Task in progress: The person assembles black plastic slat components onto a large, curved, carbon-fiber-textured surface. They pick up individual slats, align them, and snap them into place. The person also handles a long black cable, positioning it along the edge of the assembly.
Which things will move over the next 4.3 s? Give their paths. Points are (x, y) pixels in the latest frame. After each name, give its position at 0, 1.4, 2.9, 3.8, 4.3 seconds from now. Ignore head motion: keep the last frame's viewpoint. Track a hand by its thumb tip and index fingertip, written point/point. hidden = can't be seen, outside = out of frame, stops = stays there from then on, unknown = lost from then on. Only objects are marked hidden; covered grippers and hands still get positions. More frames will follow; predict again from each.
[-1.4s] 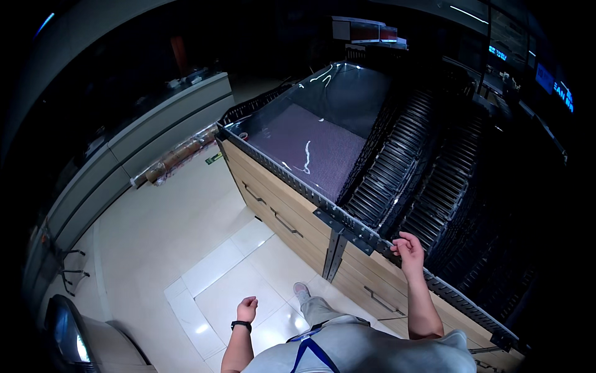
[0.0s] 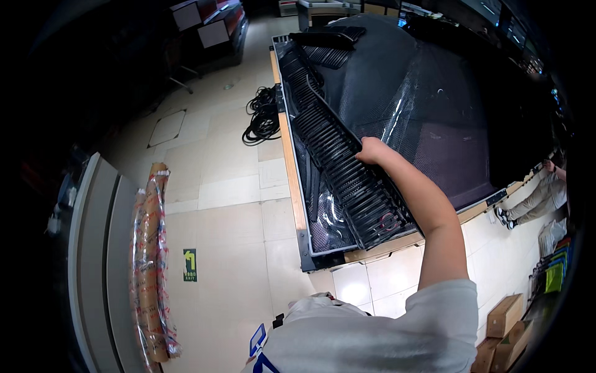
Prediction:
long black rubber edging strip: (341, 124) (346, 119) (342, 104) (365, 98) (376, 89)
two-section black slatted panel: (352, 182) (319, 138) (319, 105) (318, 128) (315, 130)
left hand: (255, 346)/(253, 345) (301, 80)/(310, 79) (321, 78)/(326, 77) (316, 93)/(319, 93) (317, 96)/(319, 99)
right hand: (361, 155)/(364, 148) (352, 150)/(357, 150) (354, 149)/(361, 149) (356, 99)/(354, 99) (383, 81)/(388, 82)

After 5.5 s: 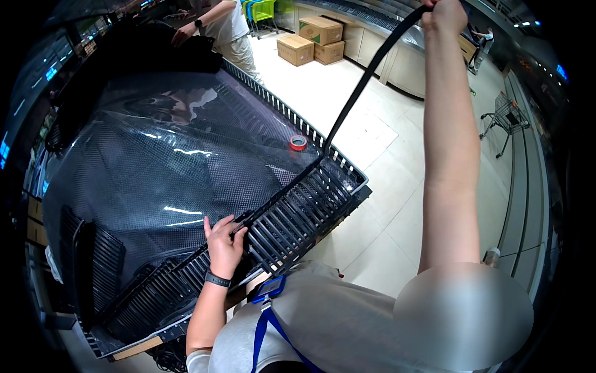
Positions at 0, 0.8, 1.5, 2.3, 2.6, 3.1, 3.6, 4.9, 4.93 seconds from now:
long black rubber edging strip: (382, 52) (343, 30) hidden hidden hidden hidden hidden (247, 170) (247, 170)
two-section black slatted panel: (293, 213) (218, 235) (232, 211) (310, 179) (321, 183) (327, 172) (304, 160) (350, 170) (349, 169)
single-section black slatted panel: hidden hidden hidden (246, 245) (232, 231) (230, 223) (233, 230) (239, 240) (240, 240)
left hand: (243, 229)/(239, 227) (165, 283)/(163, 281) (180, 260)/(180, 259) (235, 231)/(219, 211) (215, 218)/(211, 213) (198, 215)/(196, 211) (195, 227)/(192, 220) (199, 239)/(197, 226) (199, 239)/(197, 226)
right hand: outside outside (284, 143)/(278, 129) (321, 202)/(315, 183) (329, 213)/(325, 190) (340, 201)/(334, 175) (327, 192)/(316, 162) (331, 237)/(351, 181) (329, 238)/(350, 181)

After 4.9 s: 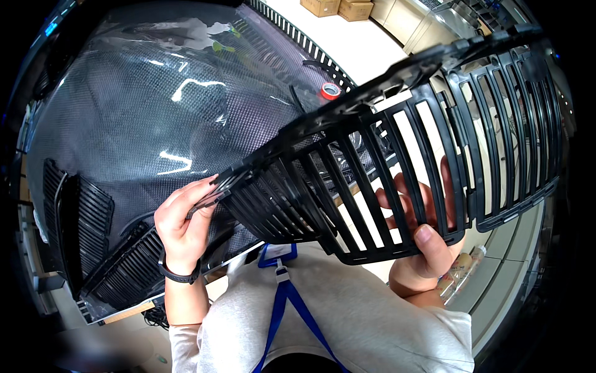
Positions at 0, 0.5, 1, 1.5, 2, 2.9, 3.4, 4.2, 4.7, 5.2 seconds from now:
two-section black slatted panel: (444, 143) (445, 138) (452, 132) (447, 127) (442, 122) (433, 134) (441, 155) (443, 158) (447, 156) (451, 147)
single-section black slatted panel: (272, 205) (271, 201) (271, 196) (273, 195) (272, 195) (269, 200) (283, 208) (283, 212) (287, 212) (288, 204)
left hand: (214, 201)/(213, 183) (215, 196)/(211, 178) (214, 190)/(208, 174) (215, 192)/(208, 179) (217, 192)/(211, 178) (209, 186)/(175, 137) (267, 174)/(237, 123) (249, 189)/(249, 158) (247, 192)/(249, 161) (248, 174)/(244, 151)
right hand: (422, 227)/(426, 154) (415, 224)/(426, 151) (411, 226)/(433, 152) (414, 218)/(428, 148) (406, 217)/(414, 149) (405, 228)/(424, 157) (406, 240)/(427, 171) (409, 239)/(422, 171) (415, 239)/(427, 172) (413, 233)/(432, 166)

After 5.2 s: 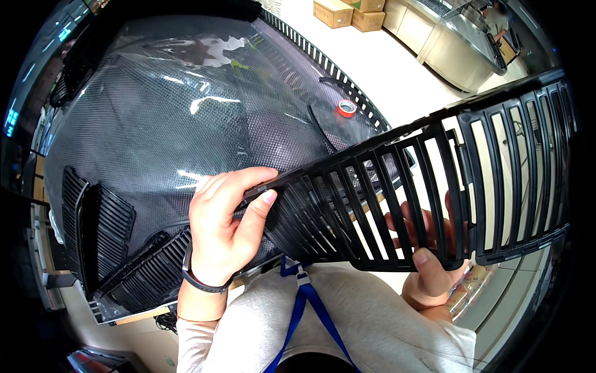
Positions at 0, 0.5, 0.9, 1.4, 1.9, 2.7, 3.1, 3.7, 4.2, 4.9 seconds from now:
two-section black slatted panel: (454, 173) (466, 164) (462, 161) (458, 134) (445, 113) (408, 230) (398, 224) (393, 215) stops
single-section black slatted panel: (305, 224) (315, 216) (317, 214) (312, 204) (320, 194) (294, 268) (292, 266) (298, 261) (305, 253) (308, 254)
left hand: (270, 196)/(266, 176) (287, 179)/(278, 155) (290, 180)/(282, 168) (294, 157)/(288, 150) (314, 123)/(298, 123) (335, 220)/(328, 218) (333, 222)/(325, 222) (329, 226)/(325, 222) (327, 228)/(321, 225) (324, 232)/(323, 221)
right hand: (418, 251)/(439, 187) (429, 244)/(450, 181) (431, 243)/(449, 177) (430, 234)/(431, 181) (433, 187)/(435, 137) (400, 258)/(394, 245) (392, 250)/(388, 235) (385, 244)/(384, 228) (380, 242)/(392, 222) (375, 246)/(392, 220)

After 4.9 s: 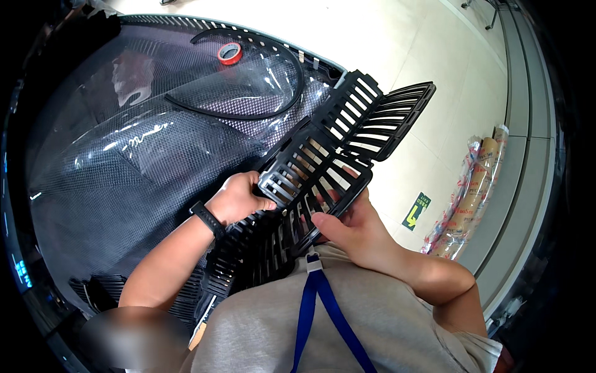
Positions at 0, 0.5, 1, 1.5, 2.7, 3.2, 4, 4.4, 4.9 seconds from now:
two-section black slatted panel: (340, 151) (342, 146) (300, 103) outside hidden hidden hidden hidden hidden
single-section black slatted panel: (251, 250) (261, 243) (239, 250) (153, 206) (95, 277) (163, 299) (156, 300) (168, 320) (191, 326)
left hand: (271, 206)/(267, 192) (274, 205)/(262, 193) (212, 185)/(203, 177) (82, 96)/(73, 90) unknown
right hand: (312, 222)/(335, 167) (320, 225)/(328, 177) (314, 213)/(310, 132) (328, 154)/outside (394, 220)/(394, 53) (281, 274)/(254, 160) (181, 184)/outside (122, 114)/outside (153, 124)/outside

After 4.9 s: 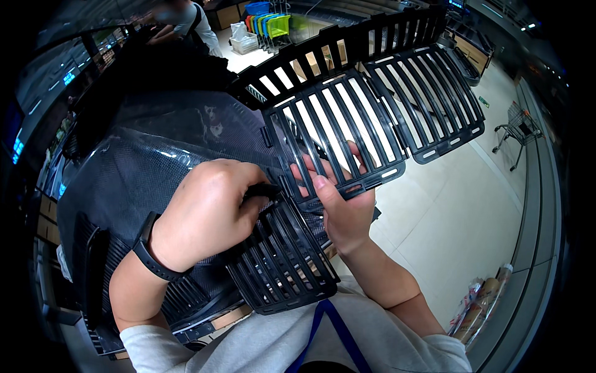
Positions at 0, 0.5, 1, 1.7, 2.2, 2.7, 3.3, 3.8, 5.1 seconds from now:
two-section black slatted panel: (371, 98) (363, 107) (363, 101) (364, 102) (354, 130) (338, 151) (351, 174) (343, 179) (384, 230)
single-section black slatted panel: (277, 256) (278, 251) (281, 250) (274, 253) (265, 259) (255, 252) (254, 251) (244, 250) (249, 246)
left hand: (258, 202)/(262, 186) (257, 201)/(259, 186) (262, 198)/(266, 182) (265, 206)/(265, 195) (264, 216)/(261, 208) (245, 211)/(240, 203) (243, 215)/(232, 207) (236, 205)/(228, 197) (234, 214)/(236, 205)
right hand: (318, 180)/(339, 141) (325, 170)/(345, 140) (320, 171)/(338, 137) (316, 192)/(338, 154) (314, 211)/(322, 179) (310, 231)/(316, 198) (315, 257)/(318, 222) (311, 267)/(312, 231) (316, 277)/(320, 246)

